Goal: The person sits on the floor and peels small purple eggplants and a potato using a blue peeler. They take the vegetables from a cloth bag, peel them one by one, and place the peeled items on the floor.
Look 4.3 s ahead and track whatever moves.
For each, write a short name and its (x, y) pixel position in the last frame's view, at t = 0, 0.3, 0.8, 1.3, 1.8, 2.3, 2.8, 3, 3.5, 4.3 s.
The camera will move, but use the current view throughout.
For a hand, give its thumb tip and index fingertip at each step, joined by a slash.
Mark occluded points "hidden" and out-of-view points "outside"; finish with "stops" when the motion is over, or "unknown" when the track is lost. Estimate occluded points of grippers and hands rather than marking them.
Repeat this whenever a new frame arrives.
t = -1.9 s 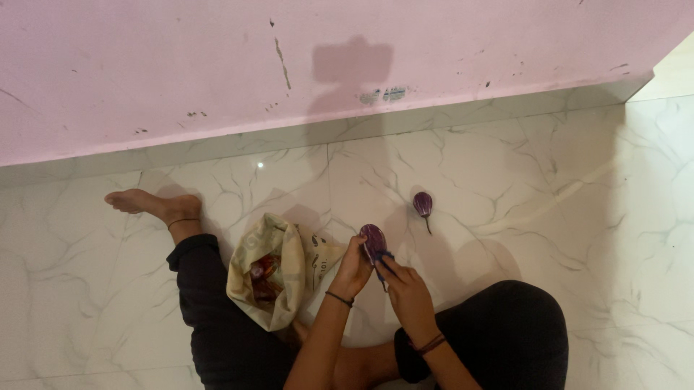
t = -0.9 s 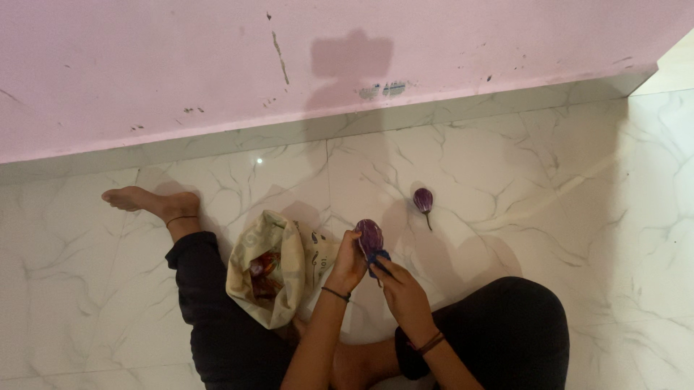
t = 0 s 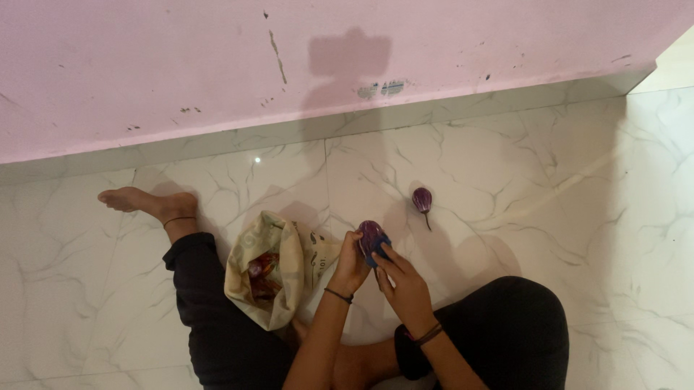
blue peeler: (377, 250) (378, 262) (378, 241) (391, 239) (384, 244) (392, 237) (380, 253) (377, 271) (378, 228) (384, 227)
right hand: (378, 269)/(375, 253) (387, 264)/(381, 250) (389, 256)/(380, 233) (403, 251)/(396, 230) (396, 264)/(383, 239) (402, 251)/(393, 227) (391, 268)/(385, 237) (388, 282)/(376, 256) (391, 242)/(377, 221) (394, 237)/(379, 214)

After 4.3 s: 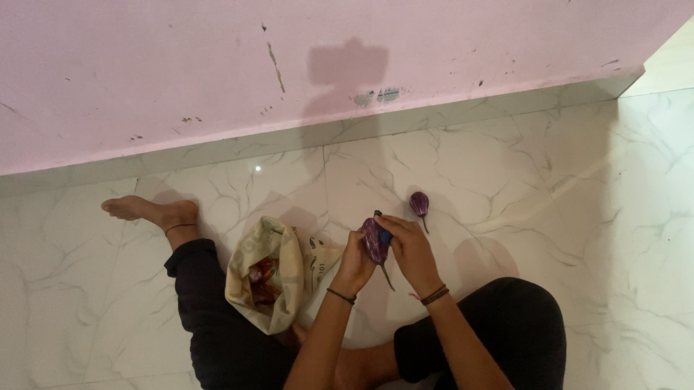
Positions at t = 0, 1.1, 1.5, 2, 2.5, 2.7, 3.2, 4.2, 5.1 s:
blue peeler: (383, 230) (381, 250) (382, 262) (377, 253) (379, 241) (374, 240) (381, 260) (385, 233) (385, 238)
right hand: (393, 239)/(377, 216) (391, 260)/(379, 237) (392, 268)/(378, 249) (388, 267)/(374, 244) (391, 255)/(378, 232) (385, 260)/(371, 237) (391, 268)/(377, 252) (400, 247)/(388, 224) (395, 250)/(385, 229)

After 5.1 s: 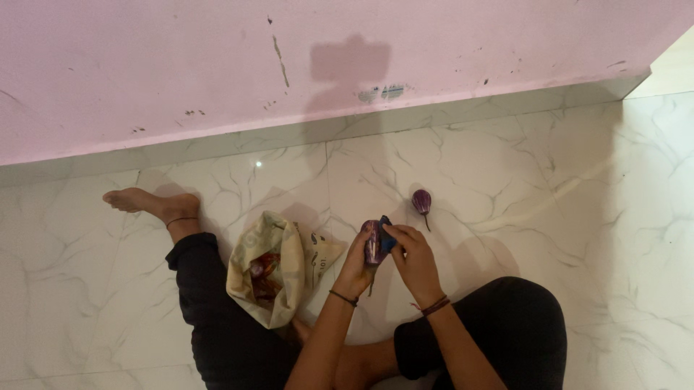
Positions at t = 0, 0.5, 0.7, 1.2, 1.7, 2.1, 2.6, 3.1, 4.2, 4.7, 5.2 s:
blue peeler: (386, 235) (379, 274) (391, 262) (379, 259) (389, 230) (376, 263) (384, 226) (377, 269) (381, 263) (376, 261) (385, 240)
left hand: (366, 228)/(376, 226) (364, 227)/(373, 228) (366, 229)/(379, 227) (363, 230)/(378, 229) (365, 229)/(378, 227) (355, 223)/(370, 223) (364, 227)/(378, 226) (359, 225)/(375, 226) (356, 226)/(381, 230) (352, 229)/(380, 230) (364, 230)/(385, 240)
right hand: (396, 246)/(386, 226) (386, 284)/(376, 263) (400, 267)/(387, 249) (387, 273)/(373, 257) (392, 242)/(388, 229) (378, 274)/(375, 258) (391, 237)/(384, 215) (384, 284)/(377, 257) (386, 269)/(378, 249) (383, 275)/(375, 253) (397, 258)/(385, 236)

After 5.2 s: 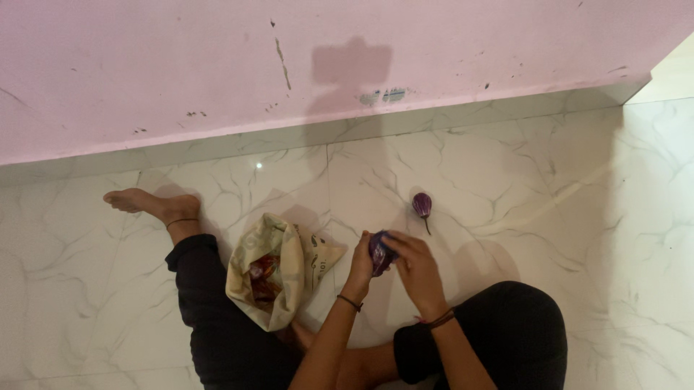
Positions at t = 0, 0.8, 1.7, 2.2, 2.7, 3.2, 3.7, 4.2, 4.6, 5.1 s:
larger purple striped eggplant: (380, 256) (381, 252) (363, 239) (370, 237) (372, 241) (372, 237) (379, 246) (375, 242) (372, 245) (366, 244)
blue peeler: (385, 242) (392, 240) (377, 274) (377, 233) (398, 243) (385, 250) (384, 234) (388, 241) (393, 264) (385, 272)
left hand: (364, 231)/(384, 241) (365, 230)/(384, 237) (355, 228)/(363, 225) (363, 231)/(375, 230) (358, 233)/(370, 234) (360, 231)/(372, 233) (364, 235)/(379, 232) (357, 236)/(375, 227) (354, 236)/(368, 224) (350, 234)/(363, 220)
right hand: (396, 259)/(385, 238) (404, 250)/(393, 227) (383, 283)/(380, 257) (382, 255)/(374, 232) (405, 255)/(400, 235) (391, 269)/(384, 241) (396, 249)/(383, 226) (396, 253)/(390, 229) (395, 263)/(387, 253) (392, 269)/(381, 274)

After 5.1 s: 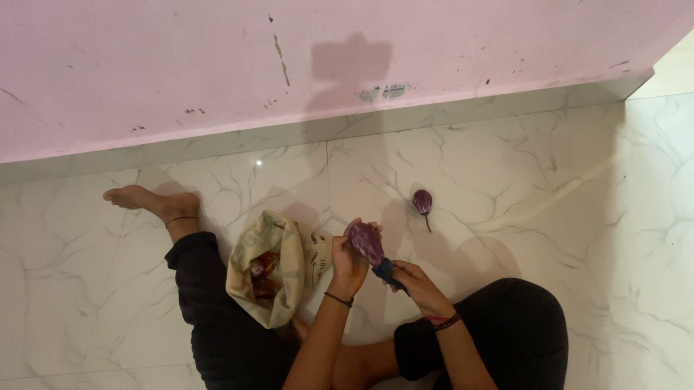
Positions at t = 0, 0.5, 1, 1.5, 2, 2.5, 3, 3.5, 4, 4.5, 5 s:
larger purple striped eggplant: (365, 243) (433, 218) (438, 219) stops
blue peeler: (385, 271) (444, 240) (448, 238) (450, 242) (451, 237) (450, 238) (417, 259) (398, 253) (385, 232) (380, 247) (394, 225)
round potato: hidden hidden hidden hidden hidden hidden (338, 249) (371, 258) (375, 243) (375, 229) (382, 241)
left hand: (349, 233)/(362, 219) (320, 253)/(323, 243) (291, 283)/(282, 268) (301, 291)/(307, 280) (315, 289)/(303, 266) (290, 277)/(269, 273) (331, 260)/(335, 248) (366, 268)/(365, 254) (371, 251)/(371, 235) (371, 238)/(370, 222) (378, 249)/(379, 234)
right hand: (391, 268)/(380, 273) (448, 242)/(445, 245) (450, 237)/(450, 238) (452, 239)/(454, 238) (455, 236)/(456, 233) (454, 238)/(454, 234) (426, 262)/(417, 251) (398, 257)/(398, 248) (388, 236)/(383, 222) (385, 264)/(379, 248) (391, 236)/(394, 212)

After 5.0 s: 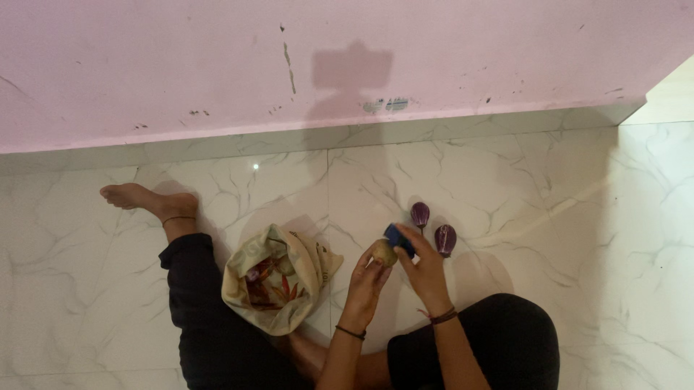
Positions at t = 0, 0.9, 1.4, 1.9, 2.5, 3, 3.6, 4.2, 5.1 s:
blue peeler: (397, 237) (409, 242) (386, 259) (414, 259) (384, 277) (412, 251) (388, 266) (385, 249) (387, 249)
right hand: (394, 249)/(397, 224) (412, 251)/(418, 234) (387, 279)/(387, 262) (427, 258)/(429, 242) (390, 283)/(388, 269) (416, 246)/(417, 231) (388, 286)/(382, 276) (396, 254)/(388, 241) (399, 255)/(385, 235)

